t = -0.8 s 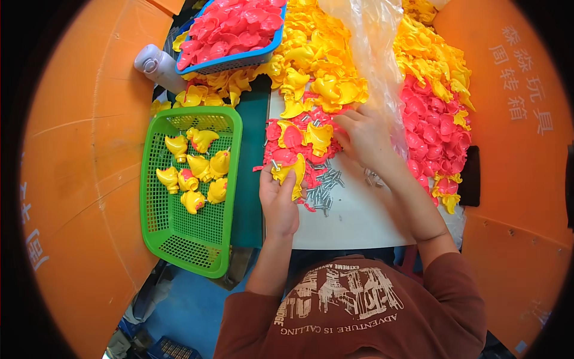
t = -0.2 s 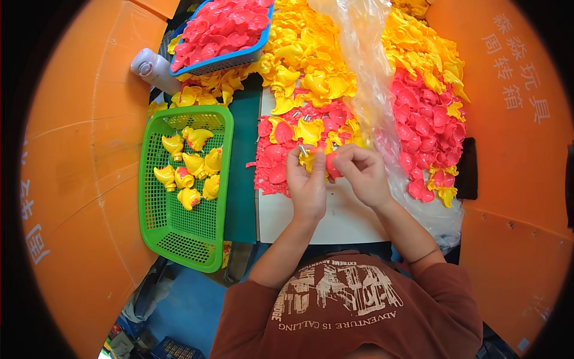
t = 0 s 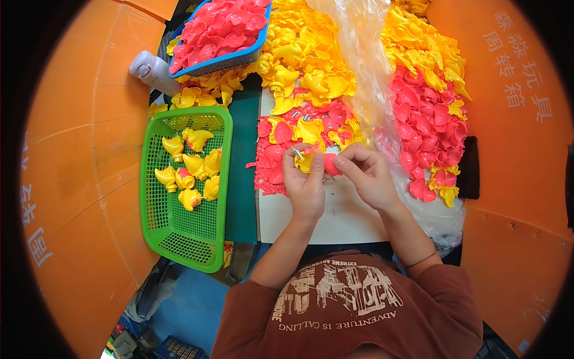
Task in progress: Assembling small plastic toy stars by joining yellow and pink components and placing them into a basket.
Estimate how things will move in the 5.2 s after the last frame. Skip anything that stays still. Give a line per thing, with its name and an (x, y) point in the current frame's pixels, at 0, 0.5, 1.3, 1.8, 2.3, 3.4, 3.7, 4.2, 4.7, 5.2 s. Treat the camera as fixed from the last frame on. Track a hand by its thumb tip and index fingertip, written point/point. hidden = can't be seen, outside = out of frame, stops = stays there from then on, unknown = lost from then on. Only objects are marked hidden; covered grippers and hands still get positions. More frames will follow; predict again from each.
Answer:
yellow toy shell half with metal pin: (308, 162) (320, 164) (321, 168) (324, 171) (324, 172) (325, 179) (327, 182) (326, 182) (318, 185) (279, 171)
pink plastic wing piece: (331, 164) (315, 166) (315, 171) (318, 175) (320, 176) (315, 183) (318, 187) (316, 187) (311, 188) (268, 178)
small pink beak piece: hidden hidden hidden hidden hidden (334, 164) (326, 163) (325, 163) (317, 165) hidden
left hand: (315, 152)/(307, 145) (288, 152)/(316, 139) (291, 155)/(322, 141) (303, 155)/(331, 145) (301, 160)/(323, 148) (300, 163)/(322, 155) (306, 165)/(324, 160) (306, 163)/(323, 161) (297, 166)/(313, 165) (255, 163)/(272, 155)
right hand: (338, 161)/(335, 165) (326, 174)/(325, 168) (324, 183)/(327, 176) (328, 187)/(330, 181) (338, 170)/(340, 158) (346, 171)/(342, 162) (340, 170)/(334, 163) (338, 174)/(333, 165) (327, 172)/(322, 165) (326, 128)/(313, 121)

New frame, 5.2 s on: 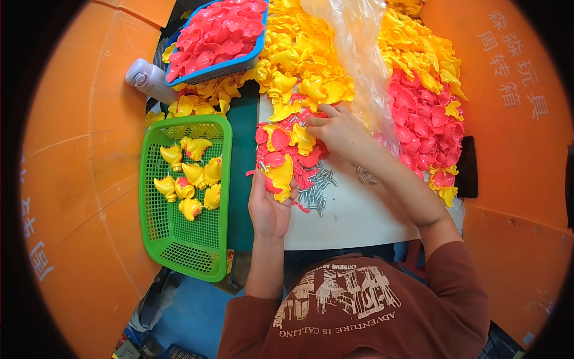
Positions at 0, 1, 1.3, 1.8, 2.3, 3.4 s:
yellow toy shell half with metal pin: (281, 177) (314, 174) (320, 178) (324, 178) (322, 179) (295, 171)
pink plastic wing piece: (270, 184) (304, 174) (315, 180) (320, 179) (322, 185) hidden
matching yellow toy shell half: (303, 139) (333, 171) (333, 178) (339, 179) (333, 181) (304, 164)
left hand: (257, 170)/(274, 161) (289, 158)/(313, 141) (296, 161)/(316, 148) (298, 162)/(319, 152) (298, 172)/(316, 154) (291, 180)/(283, 166)
right hand: (326, 133)/(314, 126) (334, 201)/(330, 159) (333, 204)/(326, 163) (338, 207)/(332, 161) (332, 208)/(324, 166) (308, 171)/(311, 146)

